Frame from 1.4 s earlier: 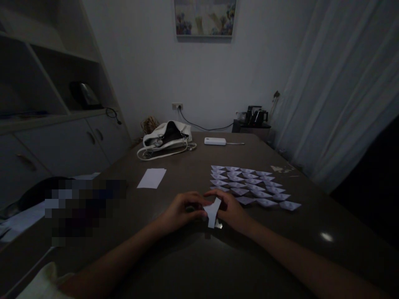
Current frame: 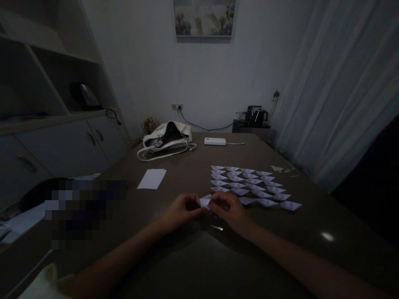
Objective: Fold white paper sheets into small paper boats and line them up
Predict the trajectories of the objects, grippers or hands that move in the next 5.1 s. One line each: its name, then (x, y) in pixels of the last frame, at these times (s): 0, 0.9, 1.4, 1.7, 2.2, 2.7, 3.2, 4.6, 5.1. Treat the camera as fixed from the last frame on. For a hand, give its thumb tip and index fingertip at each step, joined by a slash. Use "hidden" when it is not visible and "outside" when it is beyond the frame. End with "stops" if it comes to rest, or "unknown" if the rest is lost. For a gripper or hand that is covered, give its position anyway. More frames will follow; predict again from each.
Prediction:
right hand: (208, 204)/(210, 204) (207, 204)/(210, 209) (206, 205)/(210, 214) (207, 207)/(213, 215) (212, 209)/(215, 213) (210, 206)/(206, 204) (211, 204)/(209, 206) stops

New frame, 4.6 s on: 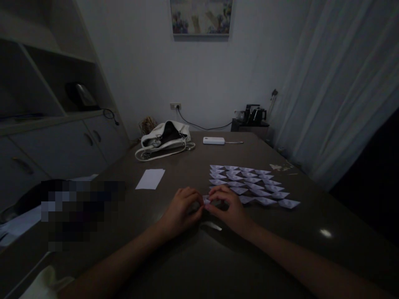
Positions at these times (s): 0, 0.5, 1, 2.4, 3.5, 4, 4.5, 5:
folded white paper: (206, 202) (205, 201) (204, 201) (205, 204) (209, 205) (204, 213) (205, 207) (206, 209)
right hand: (207, 206)/(208, 204) (207, 205)/(208, 206) (207, 205)/(208, 208) (208, 204)/(207, 206) (214, 195)/(208, 191) (205, 210)/(206, 208) (206, 203)/(208, 200) (206, 202)/(206, 203)

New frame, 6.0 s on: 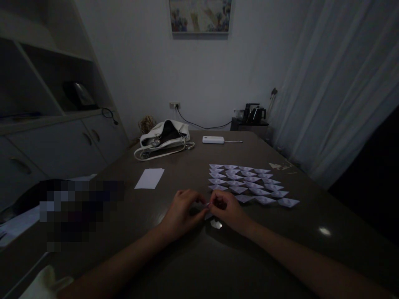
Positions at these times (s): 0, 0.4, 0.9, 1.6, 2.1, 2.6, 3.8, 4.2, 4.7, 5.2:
left hand: (205, 208)/(205, 206) (204, 210)/(204, 211) (205, 209)/(206, 211) (205, 204)/(203, 210) (203, 199)/(202, 204) (204, 201)/(203, 206) (204, 200)/(204, 204) (206, 201)/(204, 199) stops
right hand: (208, 206)/(212, 207) (210, 212)/(213, 211) (210, 208)/(206, 210) (204, 214)/(207, 210) (207, 203)/(206, 208) (204, 204)/(206, 208) (203, 206)/(202, 198) (203, 205)/(206, 202) stops

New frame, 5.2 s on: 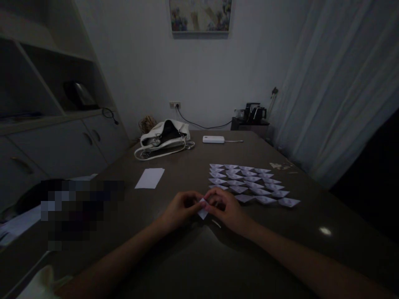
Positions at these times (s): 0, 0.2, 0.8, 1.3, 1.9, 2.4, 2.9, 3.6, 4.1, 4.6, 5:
folded white paper: (203, 209) (203, 209) (202, 210) (202, 213) (203, 213) (210, 210) (207, 204) (207, 204) (204, 200) (205, 202) (202, 206)
left hand: (208, 203)/(206, 205) (207, 201)/(205, 203) (205, 199)/(198, 204) (206, 200)/(199, 205) (206, 201)/(200, 208) (207, 204)/(199, 219) (205, 200)/(198, 215) (205, 200)/(200, 215) (202, 196)/(196, 211) (204, 197)/(197, 213) (208, 205)/(206, 216)
right hand: (203, 207)/(205, 200) (204, 204)/(205, 199) (206, 202)/(208, 213) (203, 206)/(209, 218) (204, 205)/(208, 219) (206, 199)/(211, 210) (204, 204)/(209, 216) (207, 200)/(209, 216) (209, 196)/(209, 213) (209, 197)/(210, 215) (207, 202)/(209, 218)

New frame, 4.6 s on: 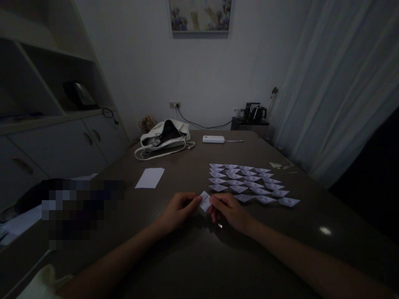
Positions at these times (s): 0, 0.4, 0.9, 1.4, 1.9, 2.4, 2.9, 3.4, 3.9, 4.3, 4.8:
folded white paper: (204, 202) (202, 205) (202, 204) (201, 202) (202, 203) (201, 202) (202, 202) (201, 208) (201, 211) stops
left hand: (204, 197)/(197, 212) (208, 205)/(205, 215) (206, 203)/(205, 213) (207, 202)/(205, 211) (207, 203)/(207, 211) (207, 201)/(206, 209) (207, 201)/(206, 208) (208, 205)/(204, 209) (206, 203)/(201, 208) (205, 203)/(201, 205) (206, 201)/(201, 204)
right hand: (208, 197)/(210, 214) (206, 201)/(208, 217) (203, 211)/(209, 217) (203, 210)/(209, 218) (204, 212)/(208, 217) (204, 212)/(207, 215) (205, 210)/(209, 212) (207, 216)/(211, 216) (208, 213)/(212, 215) (209, 214)/(212, 216) (209, 211)/(213, 214)

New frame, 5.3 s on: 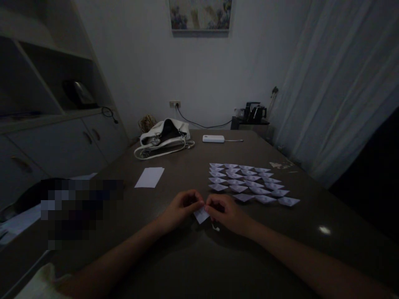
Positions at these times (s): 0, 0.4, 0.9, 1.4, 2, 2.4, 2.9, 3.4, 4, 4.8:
folded white paper: (201, 213) (205, 208) (206, 210) (206, 211) (206, 203) (205, 200) (206, 205) (206, 206) (209, 217) (208, 216)
left hand: (207, 203)/(202, 206) (207, 198)/(204, 202) (209, 205)/(203, 210) (206, 202)/(201, 211) (207, 201)/(203, 207) (208, 203)/(202, 209) (207, 202)/(202, 214) (204, 199)/(200, 216) (210, 210)/(204, 226) (209, 209)/(203, 223)
right hand: (204, 208)/(210, 214) (207, 202)/(212, 208) (205, 201)/(210, 209) (206, 201)/(210, 211) (205, 203)/(209, 214) (207, 198)/(209, 212) (206, 200)/(208, 216) (206, 199)/(210, 217) (204, 203)/(211, 220) (205, 203)/(211, 220)

